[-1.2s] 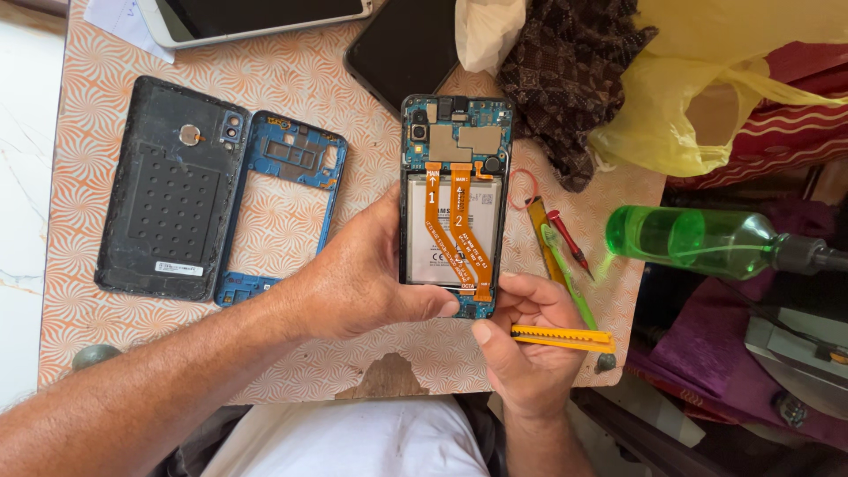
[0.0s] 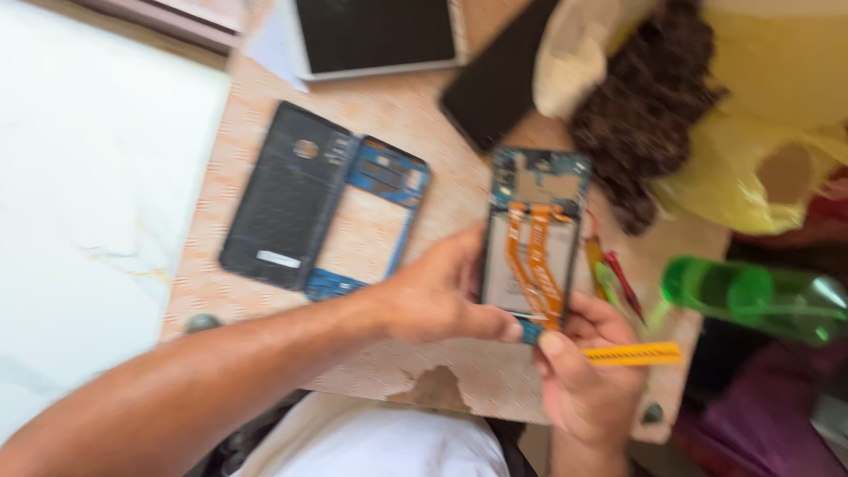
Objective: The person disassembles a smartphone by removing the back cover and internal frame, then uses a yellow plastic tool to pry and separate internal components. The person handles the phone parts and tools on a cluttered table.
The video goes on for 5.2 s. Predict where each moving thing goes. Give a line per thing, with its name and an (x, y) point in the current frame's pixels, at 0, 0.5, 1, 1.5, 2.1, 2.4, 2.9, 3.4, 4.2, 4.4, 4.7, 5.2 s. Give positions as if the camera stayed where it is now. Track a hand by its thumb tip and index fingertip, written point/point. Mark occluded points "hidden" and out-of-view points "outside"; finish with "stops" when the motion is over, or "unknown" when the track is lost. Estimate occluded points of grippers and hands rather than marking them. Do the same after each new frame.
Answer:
opened smartphone with orange ribbon cables: (535, 246) (516, 245) (528, 240) (424, 82) (356, 58) (358, 81) (342, 80) (332, 79) (340, 89) (342, 98) (345, 92) (330, 79)
yellow utility knife: (631, 355) (618, 336) (615, 339) (504, 319) (439, 251) (449, 256) (484, 319) (459, 329) (518, 259) (584, 263) (626, 261) (636, 268)
blue phone midframe: (368, 223) (368, 223) (368, 223) (368, 223) (384, 251) (398, 264) (449, 261) (426, 266) (442, 263) (472, 252) (508, 246) (518, 252)
left hand: (512, 331)/(535, 245) (506, 333)/(530, 255) (509, 323)/(514, 255) (454, 207)/(432, 116) (407, 181)/(389, 83) (403, 180)/(388, 82) (392, 170)/(382, 87) (389, 170)/(378, 76) (391, 170)/(367, 84) (391, 175)/(371, 92) (395, 172)/(360, 75) (388, 176)/(376, 76)
right hand: (554, 338)/(570, 296) (547, 330)/(549, 288) (544, 324)/(554, 286) (458, 307)/(469, 291) (416, 254)/(449, 272) (441, 261)/(454, 275) (461, 302)/(473, 293) (427, 319)/(446, 302) (496, 275)/(490, 245) (518, 286)/(518, 263) (556, 290)/(553, 271) (568, 299)/(563, 277)

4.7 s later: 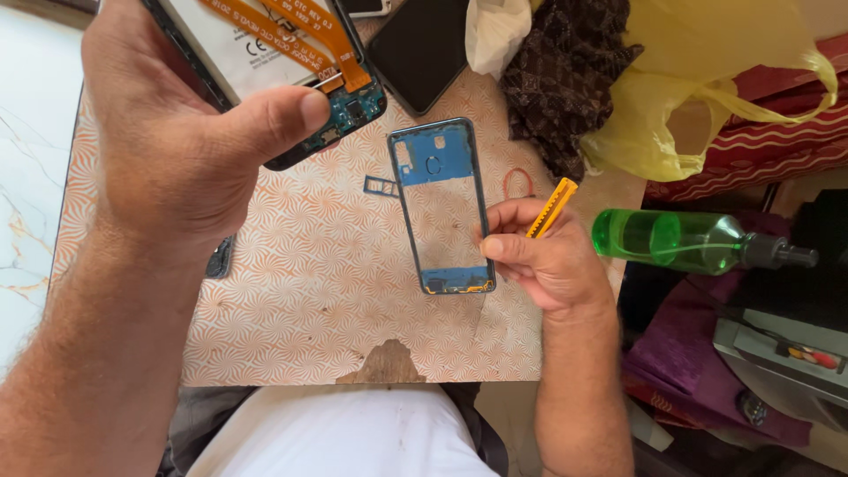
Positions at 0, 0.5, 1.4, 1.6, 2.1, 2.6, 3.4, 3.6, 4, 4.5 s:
opened smartphone with orange ribbon cables: (245, 20) (225, 1) outside outside outside outside (427, 162) (436, 181) (453, 199) (482, 241)
yellow utility knife: (551, 209) (560, 215) (301, 216) (423, 179) (433, 196) (412, 130) (535, 251) (537, 261) (535, 281) (556, 269)
blue phone midframe: (443, 205) (454, 210) (341, 157) (313, 172) stops
small SIM card tray: (380, 187) (380, 187) (380, 187) (380, 183) (402, 211) (351, 178) (285, 137) stops
left hand: (317, 112)/(262, 5) (310, 116)/(281, 6) (190, 22)/outside (189, 38)/outside (227, 54)/outside (237, 67)/outside (437, 251)/(437, 162) (444, 271)/(447, 184) (450, 276)/(454, 188) (468, 298)/(475, 224)
right hand: (492, 245)/(487, 227) (503, 252)/(496, 232) (309, 218)/(305, 187) (398, 193)/(403, 165) (412, 222)/(417, 208) (365, 162)/(380, 141) (477, 275)/(457, 236) (477, 286)/(472, 262) (482, 294)/(481, 269) (498, 272)/(492, 252)

